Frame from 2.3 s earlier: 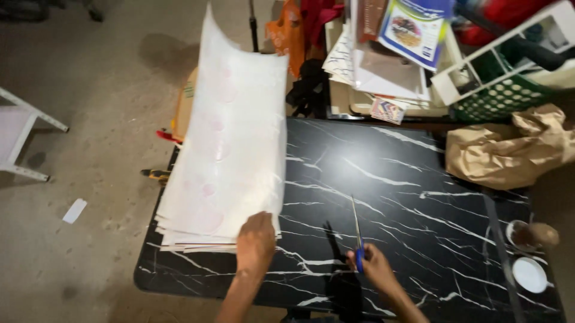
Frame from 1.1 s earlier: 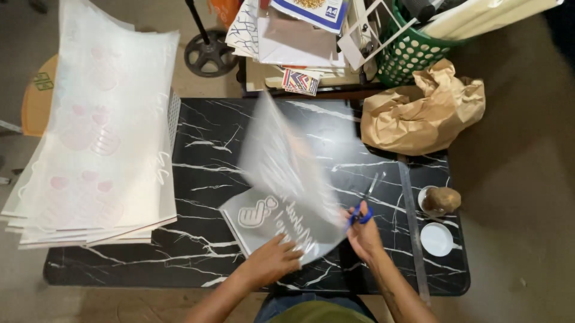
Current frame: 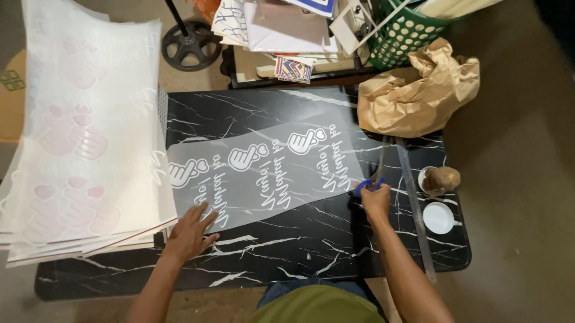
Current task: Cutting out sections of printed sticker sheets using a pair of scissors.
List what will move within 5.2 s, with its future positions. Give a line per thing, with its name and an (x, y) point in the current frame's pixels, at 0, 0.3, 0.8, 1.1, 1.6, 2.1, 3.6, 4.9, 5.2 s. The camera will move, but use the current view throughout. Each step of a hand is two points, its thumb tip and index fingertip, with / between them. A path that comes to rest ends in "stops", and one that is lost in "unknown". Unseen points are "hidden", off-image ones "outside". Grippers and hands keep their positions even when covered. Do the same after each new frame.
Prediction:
blue-handled scissors: (376, 175) (369, 168) (364, 174) (364, 171) (391, 174) (331, 254) (318, 225) (311, 184) (348, 164)
translucent printed sticker sheet: (265, 175) (265, 172) (264, 176) (265, 179) (268, 179) (271, 176) (276, 187) (250, 196) (283, 182)
left hand: (217, 236)/(217, 209) (221, 230)/(215, 209) (227, 219)/(210, 204) (279, 226)/(276, 231) (288, 207)/(299, 208) (296, 207)/(301, 206) (308, 220)/(308, 218) (307, 230)/(299, 217) (266, 219)/(274, 216)
right hand: (355, 183)/(374, 186) (351, 183)/(374, 180) (346, 183)/(357, 182) (351, 179)/(357, 180) (375, 190)/(392, 187) (336, 261)/(328, 272) (317, 232)/(312, 239) (304, 197)/(308, 196) (338, 178)/(342, 173)

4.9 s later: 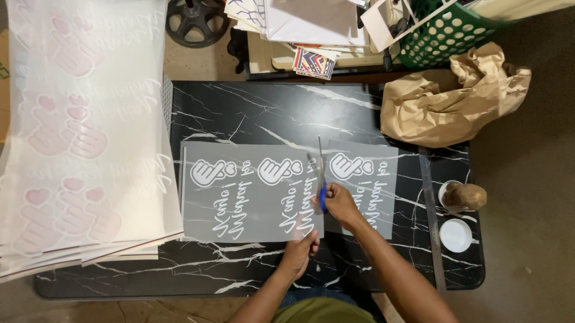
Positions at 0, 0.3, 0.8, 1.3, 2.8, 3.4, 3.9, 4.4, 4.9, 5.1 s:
blue-handled scissors: (323, 182) (366, 166) (352, 267) (327, 239) (321, 213) (319, 174) (380, 172) (356, 274) (327, 251) (326, 255)
translucent printed sticker sheet: (256, 190) (293, 179) (308, 166) (310, 168) (296, 187) (278, 188) (338, 184) (347, 187) stops
left hand: (315, 232)/(306, 215) (272, 218)/(281, 214) (307, 203)/(310, 205) (309, 210)/(304, 193) (307, 223)/(302, 210) (308, 226)/(307, 220) (297, 222)/(298, 214) (315, 213)/(313, 208) stops
right hand: (314, 197)/(319, 195) (353, 181)/(358, 174) (355, 273)/(346, 284) (324, 246)/(320, 255) (319, 217)/(317, 227) (312, 182)/(309, 186) (367, 184)/(369, 180) (363, 282)/(355, 293) (325, 258)/(319, 268) (322, 261)/(318, 269)

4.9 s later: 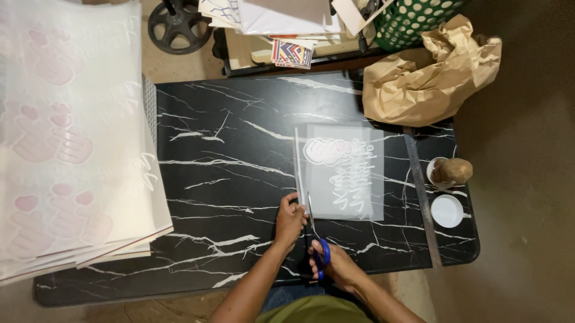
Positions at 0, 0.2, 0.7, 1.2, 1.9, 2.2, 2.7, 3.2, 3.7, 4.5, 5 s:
blue-handled scissors: (316, 237) (316, 241) (315, 232) (313, 223) (310, 235) (311, 231) (308, 219) (303, 191) (304, 146) (344, 81) (320, 170)
translucent printed sticker sheet: (334, 173) (332, 174) (333, 180) (324, 180) (322, 186) (323, 192) (329, 198) (333, 195) stops
narrow strip of sticker film: hidden hidden hidden hidden hidden hidden hidden (295, 202) (286, 201) (292, 85) (300, 92)
left hand: (303, 206)/(298, 197) (304, 206)/(298, 195) (304, 215)/(297, 198) (301, 219)/(295, 202) (294, 199)/(290, 179) (298, 205)/(291, 180) (301, 209)/(295, 184) (300, 212)/(295, 186) (285, 209)/(291, 184) (266, 211)/(268, 200) (163, 197)/(127, 182)
right hand: (315, 243)/(310, 254) (313, 247)/(310, 256) (313, 237)/(309, 246) (312, 227)/(309, 235) (309, 241)/(306, 250) (308, 237)/(308, 247) (304, 222)/(298, 230) (300, 193)/(295, 202) (295, 159)/(298, 156) (330, 86)/(333, 94) (315, 181)/(317, 175)

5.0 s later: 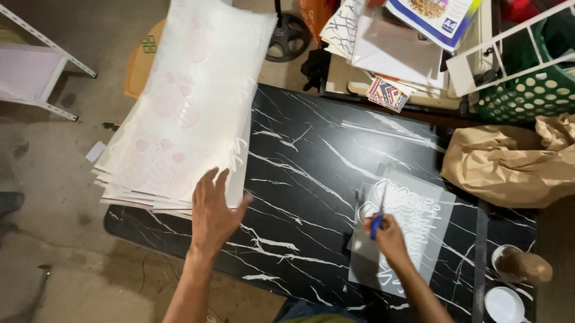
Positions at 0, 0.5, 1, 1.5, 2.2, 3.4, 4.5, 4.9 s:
blue-handled scissors: (379, 214) (347, 204) (405, 203) (433, 206) (431, 265) (357, 275) (354, 284) (392, 296)
translucent printed sticker sheet: (198, 108) (194, 127) (337, 224) (331, 229) (324, 215) (324, 199) (316, 202) (321, 201)
left hand: (247, 193)/(225, 170) (239, 193)/(240, 184) outside (262, 247)/(271, 242) (301, 245)/(304, 217) (346, 228)/(343, 221) (343, 235)/(336, 222) (346, 232)/(342, 222)
right hand: (370, 222)/(373, 218) (341, 212)/(335, 215) (403, 205)/(394, 213) (428, 203)/(417, 208) (405, 280)/(427, 278) (354, 284)/(346, 292) (362, 291)/(349, 301) (406, 311)/(390, 321)

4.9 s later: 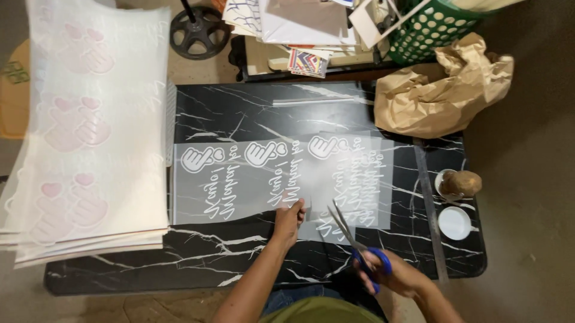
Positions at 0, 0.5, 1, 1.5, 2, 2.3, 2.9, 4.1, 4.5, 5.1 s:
blue-handled scissors: (355, 245) (320, 216) (318, 211) (316, 198) (316, 181) (334, 172) (343, 252) (313, 221) (313, 217) (312, 204)
translucent printed sticker sheet: (274, 179) (278, 182) (277, 186) (275, 189) (249, 193) (266, 187) (295, 173) (301, 183) (297, 188) (281, 194)
left hand: (304, 201)/(299, 193) (308, 208)/(307, 203) (306, 211)/(299, 199) (308, 215)/(301, 202) (308, 219)/(300, 204) (282, 213)/(292, 210) (288, 199)/(291, 196) (299, 213)/(296, 204) (299, 219)/(298, 213) (302, 223)/(302, 217)
right hand: (368, 254)/(359, 268) (323, 220)/(315, 232) (317, 214)/(313, 225) (314, 201)/(315, 213) (307, 185)/(309, 193) (326, 187)/(329, 182) (348, 259)/(344, 273) (313, 226)/(307, 238) (312, 219)/(310, 231) (310, 206)/(303, 217)

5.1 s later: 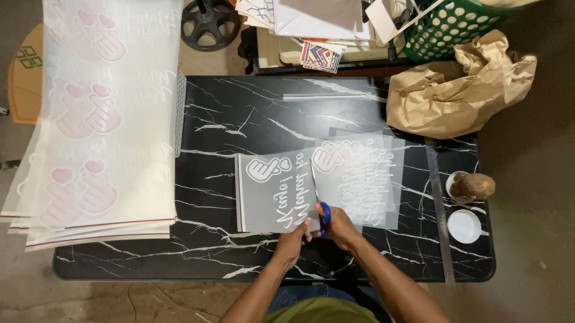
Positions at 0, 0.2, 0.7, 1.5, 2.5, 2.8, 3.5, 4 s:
blue-handled scissors: (319, 202) (318, 199) (315, 188) (381, 214) (320, 242) (317, 223) (319, 226) (314, 227)
translucent printed sticker sheet: (287, 191) (282, 190) (274, 193) (326, 173) (330, 178) (336, 181) (333, 186) (330, 190)
left hand: (309, 221)/(308, 215) (307, 218)/(308, 215) (304, 223)/(304, 218) (305, 204)/(298, 190) (304, 208)/(296, 185) (309, 214)/(301, 190) (303, 201)/(294, 181) (301, 201)/(294, 178)
right hand: (317, 204)/(310, 214) (315, 200)/(310, 211) (307, 192)/(306, 197) (372, 218)/(372, 226) (317, 248)/(318, 259) (316, 228)/(314, 241) (316, 229)/(315, 241) (310, 230)/(310, 241)

